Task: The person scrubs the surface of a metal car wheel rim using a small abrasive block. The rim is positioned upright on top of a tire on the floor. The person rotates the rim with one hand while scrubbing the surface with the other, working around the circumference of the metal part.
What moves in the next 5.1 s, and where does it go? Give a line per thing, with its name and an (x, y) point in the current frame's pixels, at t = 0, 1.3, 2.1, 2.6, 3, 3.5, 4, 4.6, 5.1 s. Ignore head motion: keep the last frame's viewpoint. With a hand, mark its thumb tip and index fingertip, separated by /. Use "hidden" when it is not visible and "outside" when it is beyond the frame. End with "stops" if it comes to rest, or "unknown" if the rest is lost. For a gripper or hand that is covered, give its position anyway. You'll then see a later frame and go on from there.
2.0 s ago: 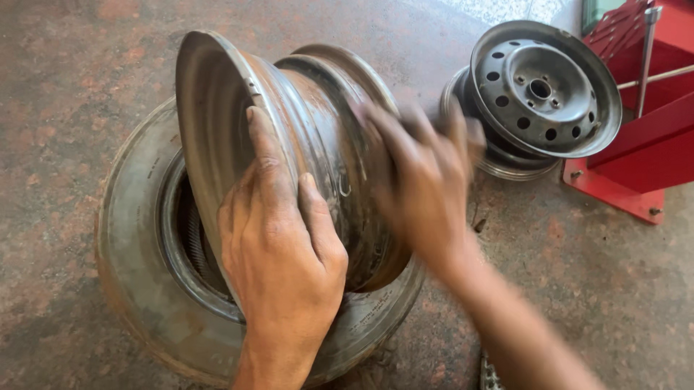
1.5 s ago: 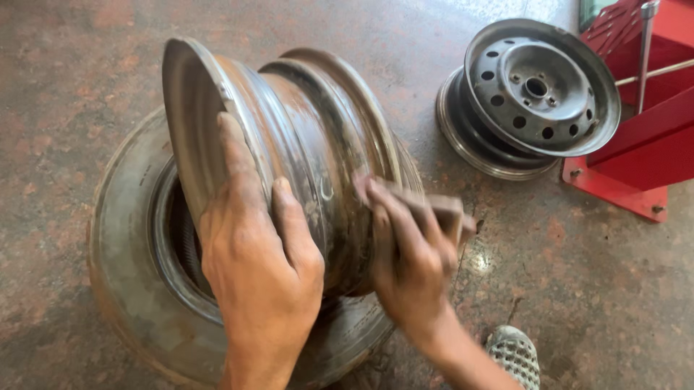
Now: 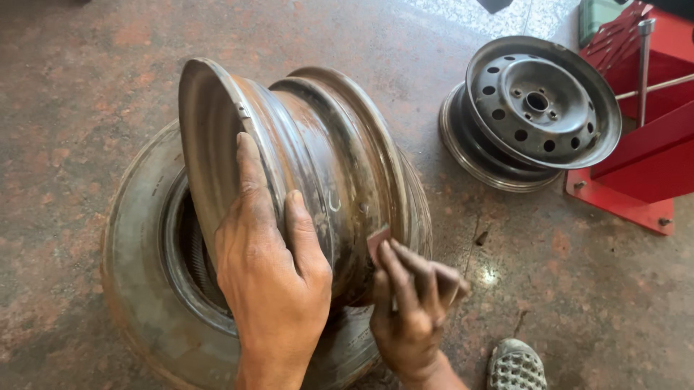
rusty steel wheel rim: (295, 195) (299, 195) (284, 199) (278, 199) (281, 200) (279, 199) (265, 199) (273, 203) (271, 196)
small reddish-brown abrasive block: (378, 245) (367, 171) hidden hidden hidden (391, 146) (385, 134) (340, 70) (386, 127)
left hand: (294, 198)/(238, 138) (281, 160)/(261, 173) (284, 160)/(268, 168) (294, 165)/(228, 109) (290, 170)/(228, 115) (293, 174)/(228, 119) (295, 175)/(227, 120) (296, 175)/(220, 114) (303, 182)/(248, 116)
right hand: (379, 256)/(384, 232) (364, 218)/(368, 168) (343, 80)/(350, 65) (357, 89)/(380, 96) (357, 91)/(378, 101) (379, 139)/(403, 149) (376, 129)/(403, 145) (335, 77)/(359, 70) (376, 124)/(400, 128)

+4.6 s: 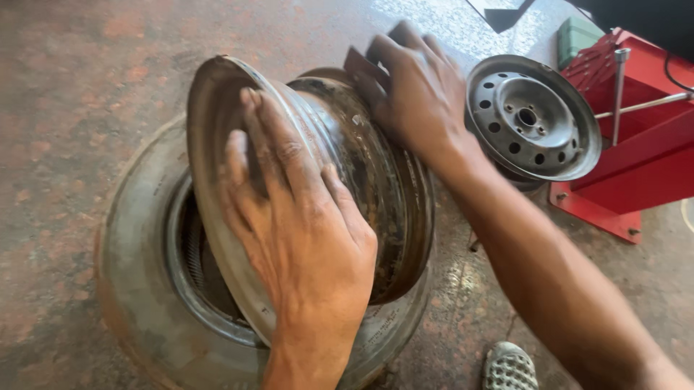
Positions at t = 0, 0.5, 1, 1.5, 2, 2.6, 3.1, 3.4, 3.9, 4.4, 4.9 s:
small reddish-brown abrasive block: (360, 67) (408, 124) (424, 165) (433, 156) (397, 95) (442, 193) (398, 95) (432, 157) (381, 71) (421, 118) (377, 67)
left hand: (332, 165)/(263, 99) (334, 174)/(286, 104) (339, 177)/(290, 108) (340, 173)/(291, 101) (344, 186)/(298, 111) (341, 179)/(292, 106) (338, 187)/(293, 113) (342, 183)/(295, 106) (344, 183)/(302, 110) (344, 174)/(298, 101) (343, 174)/(301, 103)
right hand: (356, 73)/(378, 68) (398, 120)/(422, 124) (414, 156)/(422, 142) (414, 147)/(439, 139) (389, 92)/(405, 83) (416, 168)/(442, 176) (374, 93)/(391, 85) (412, 136)/(433, 138) (376, 75)/(397, 74) (400, 100)/(425, 104) (373, 72)/(396, 71)

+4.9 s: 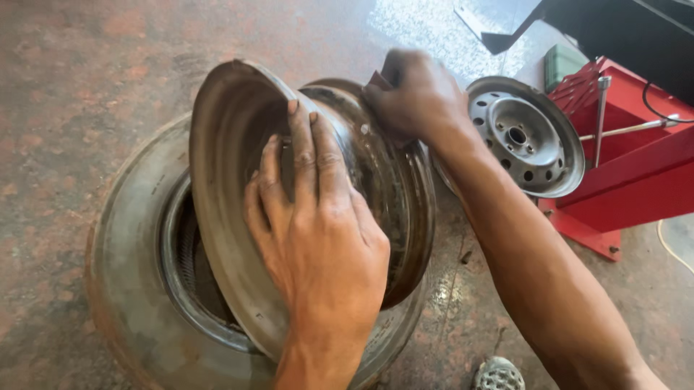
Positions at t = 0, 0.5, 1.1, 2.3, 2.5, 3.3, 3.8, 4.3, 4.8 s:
rusty steel wheel rim: (310, 200) (303, 198) (316, 193) (313, 192) (336, 210) (358, 192) (354, 192) (350, 193) (358, 202)
small reddish-brown abrasive block: (380, 86) (416, 129) (384, 108) hidden hidden (324, 102) (370, 198) (328, 109) hidden
left hand: (349, 183)/(315, 116) (353, 183)/(317, 114) (333, 181)/(306, 112) (352, 178)/(299, 114) (347, 177)/(299, 126) (344, 182)/(312, 131) (340, 182)/(304, 131) (341, 188)/(309, 140) (345, 191)/(314, 142)
right hand: (376, 90)/(397, 90) (400, 124)/(423, 127) (392, 115)/(411, 109) (375, 148)/(398, 155) (335, 94)/(347, 97) (309, 109)/(330, 123) (344, 161)/(360, 172) (312, 97)/(323, 86) (333, 122)/(340, 113)

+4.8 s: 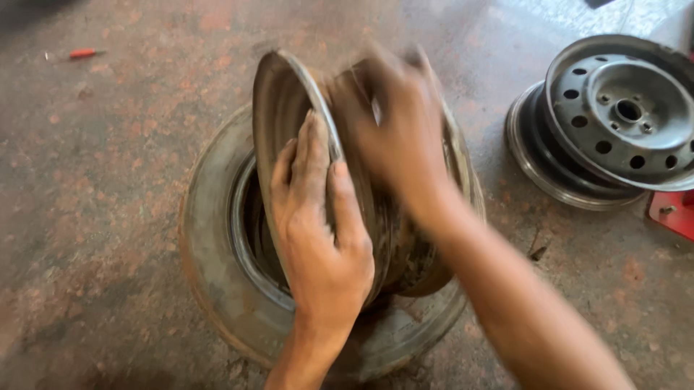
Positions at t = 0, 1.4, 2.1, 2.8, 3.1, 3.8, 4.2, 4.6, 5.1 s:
rusty steel wheel rim: (356, 179) (356, 174) (359, 165) (365, 181) (362, 178) (371, 182) (370, 188) (363, 180) (367, 167)
left hand: (339, 167)/(316, 118) (354, 295)/(336, 257) (363, 265)/(343, 279) (347, 195)/(318, 180) (347, 193)/(313, 173) (342, 282)/(320, 296) (357, 205)/(334, 249) (357, 209)/(332, 234) (360, 204)/(341, 217)
right hand: (349, 98)/(359, 88) (395, 209)/(403, 166) (366, 73)/(350, 53) (368, 223)/(382, 171) (357, 240)/(382, 176) (373, 77)/(379, 108) (387, 131)/(374, 94) (375, 151)/(387, 105) (381, 221)/(390, 168)

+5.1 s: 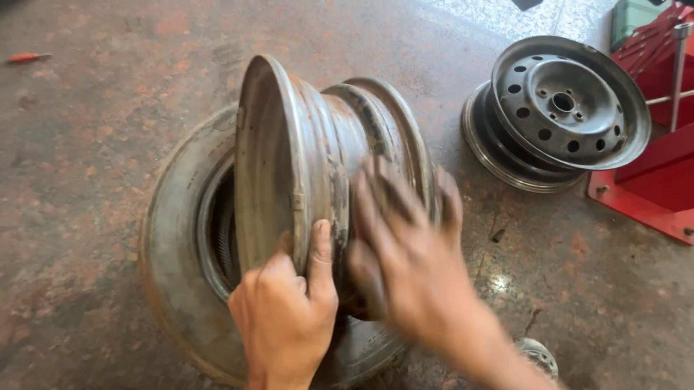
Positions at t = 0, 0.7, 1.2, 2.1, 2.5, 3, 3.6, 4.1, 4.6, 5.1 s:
rusty steel wheel rim: (333, 190) (337, 199) (329, 193) (333, 197) (327, 191) (331, 196) (326, 195) (319, 191) (324, 195) (327, 193)
small reddish-brown abrasive block: hidden (401, 211) (395, 192) hidden hidden (396, 219) (371, 147) (375, 167) (392, 201) (407, 230)
left hand: (328, 231)/(310, 242) (324, 229)/(293, 229) (318, 212)/(283, 185) (323, 224)/(289, 200) (322, 224)/(287, 199) (324, 241)/(295, 231) (288, 164)/(277, 176) (292, 174)/(273, 183) (296, 184)/(275, 191) (320, 239)/(302, 233)
right hand: (350, 251)/(356, 191) (404, 263)/(410, 209) (415, 216)/(403, 171) (378, 105)/(365, 99) (389, 117)/(371, 104) (402, 259)/(404, 213) (389, 180)/(376, 141) (397, 179)/(372, 145) (356, 110)/(334, 85) (416, 261)/(414, 225)

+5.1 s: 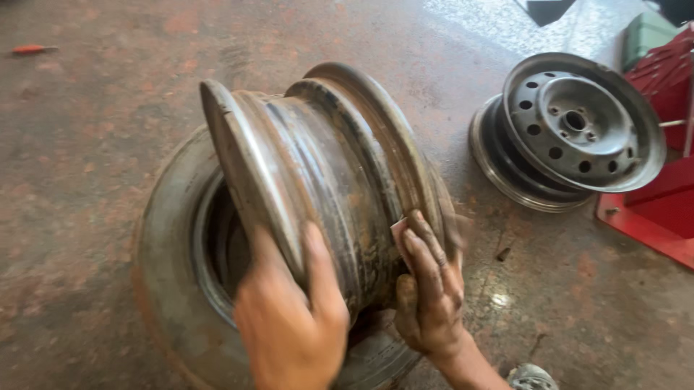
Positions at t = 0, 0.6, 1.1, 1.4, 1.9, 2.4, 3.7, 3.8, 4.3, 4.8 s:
rusty steel wheel rim: (320, 195) (317, 198) (317, 191) (311, 187) (316, 195) (304, 188) (311, 202) (306, 190) (319, 195) (316, 201)
small reddish-brown abrasive block: (400, 235) (387, 202) hidden hidden hidden (356, 160) (391, 226) (388, 236) (391, 245) (394, 254)
left hand: (311, 242)/(294, 235) (308, 196)/(275, 204) (304, 211)/(249, 176) (303, 209)/(250, 174) (309, 217)/(256, 181) (301, 221)/(245, 186) (318, 241)/(307, 259) (314, 245)/(300, 279) (322, 244)/(305, 263) (323, 302)/(305, 327)
right hand: (408, 267)/(407, 230) (409, 217)/(390, 178) (364, 117)/(342, 103) (373, 139)/(355, 118) (342, 102)/(326, 85) (393, 200)/(376, 168) (399, 251)/(391, 214) (396, 259)/(391, 222) (387, 159)/(379, 132) (395, 283)/(403, 242)

